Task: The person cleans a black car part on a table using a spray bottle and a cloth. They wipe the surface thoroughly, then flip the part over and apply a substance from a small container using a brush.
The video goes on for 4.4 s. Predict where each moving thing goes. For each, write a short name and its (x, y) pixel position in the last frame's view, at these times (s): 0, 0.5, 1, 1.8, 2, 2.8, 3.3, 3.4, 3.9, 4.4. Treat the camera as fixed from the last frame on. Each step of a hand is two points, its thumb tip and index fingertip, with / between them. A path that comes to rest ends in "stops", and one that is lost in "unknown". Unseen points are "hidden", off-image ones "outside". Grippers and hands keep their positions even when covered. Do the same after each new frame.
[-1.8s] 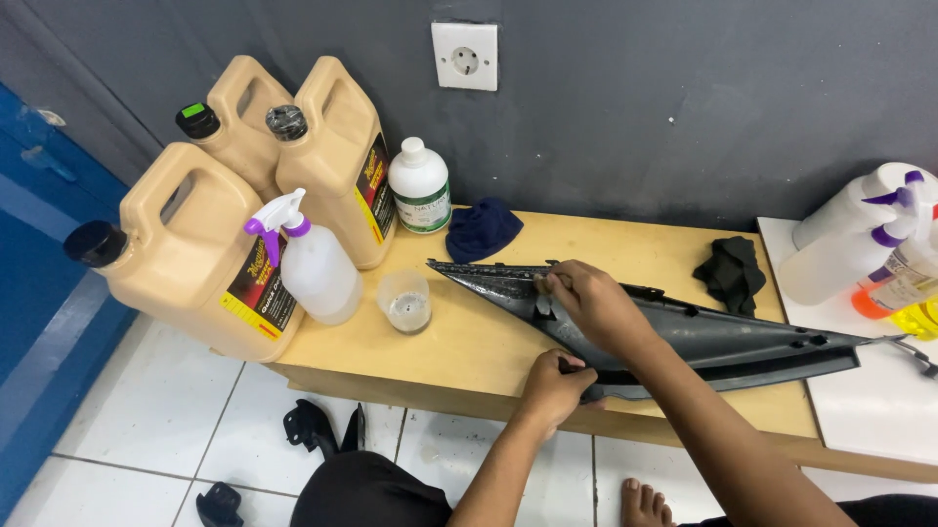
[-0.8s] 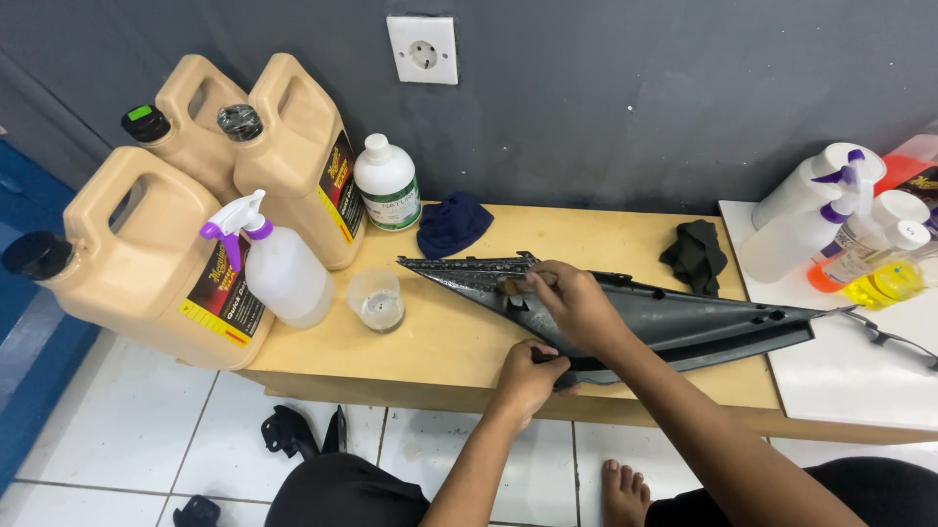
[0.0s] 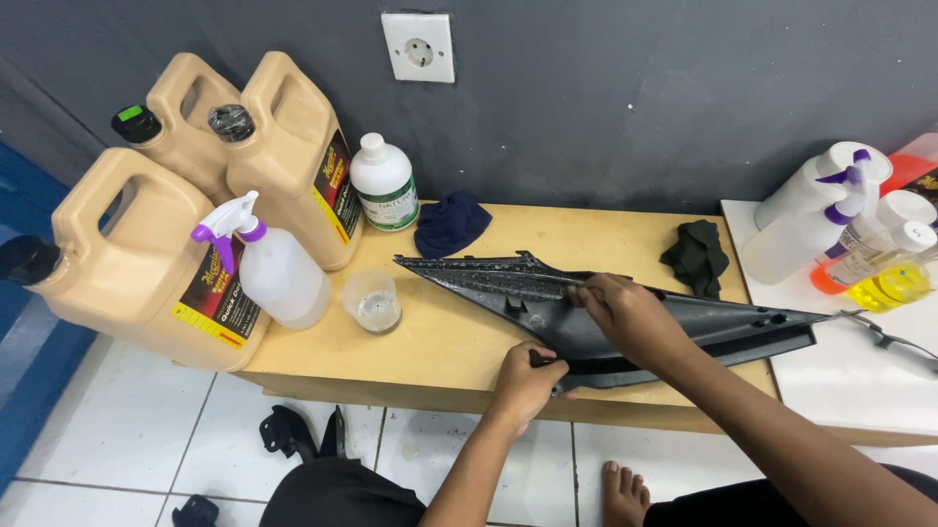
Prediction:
small brush: (575, 294) (588, 290) (614, 289) (631, 282) (617, 290) (667, 290) (635, 289) (639, 286) (671, 288) (651, 289)
right hand: (582, 293)/(578, 291) (609, 276)/(607, 280) (615, 291)/(621, 297) (636, 273)/(650, 291) (614, 295)/(623, 300) (670, 271)/(678, 298) (646, 282)/(642, 292) (652, 275)/(644, 280) (683, 265)/(681, 284) (653, 280)/(665, 300)

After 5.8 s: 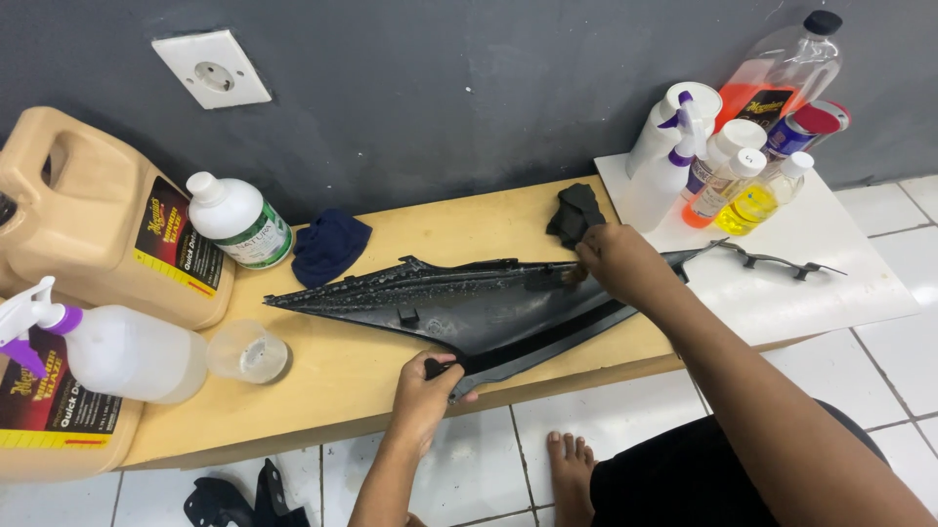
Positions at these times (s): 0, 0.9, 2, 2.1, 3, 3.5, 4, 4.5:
small brush: (575, 272) (580, 264) (626, 259) (631, 255) (658, 244) (636, 256) (673, 237) (662, 235)
right hand: (579, 248)/(582, 272) (589, 243)/(589, 258) (632, 236)/(632, 251) (638, 231)/(636, 242) (666, 218)/(661, 238) (637, 239)/(633, 246) (680, 216)/(670, 236) (670, 215)/(665, 232)

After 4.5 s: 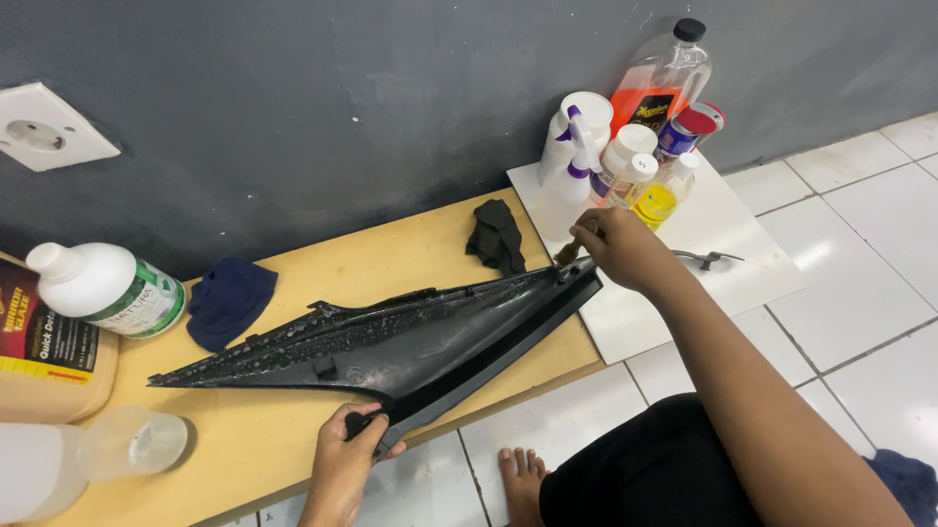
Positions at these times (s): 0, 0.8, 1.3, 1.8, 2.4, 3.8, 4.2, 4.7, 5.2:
small brush: (570, 250) (599, 257) (586, 253) (582, 269) (571, 270) (560, 269) (532, 301) (556, 276) (496, 309)
right hand: (574, 230)/(573, 246) (602, 226)/(606, 236) (590, 222)/(594, 239) (573, 234)/(587, 249) (566, 236)/(574, 256) (557, 262)/(569, 268) (529, 273)/(535, 291) (550, 253)/(556, 264) (495, 291)/(501, 306)

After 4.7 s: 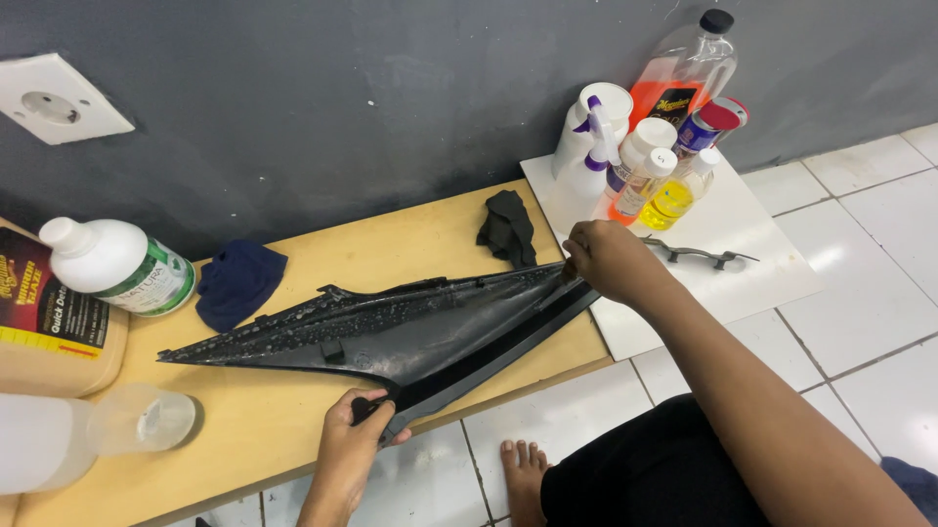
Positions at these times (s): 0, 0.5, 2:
small brush: (569, 269) (507, 301) (519, 286)
right hand: (563, 246)/(569, 257) (506, 283)/(512, 298) (514, 266)/(531, 282)

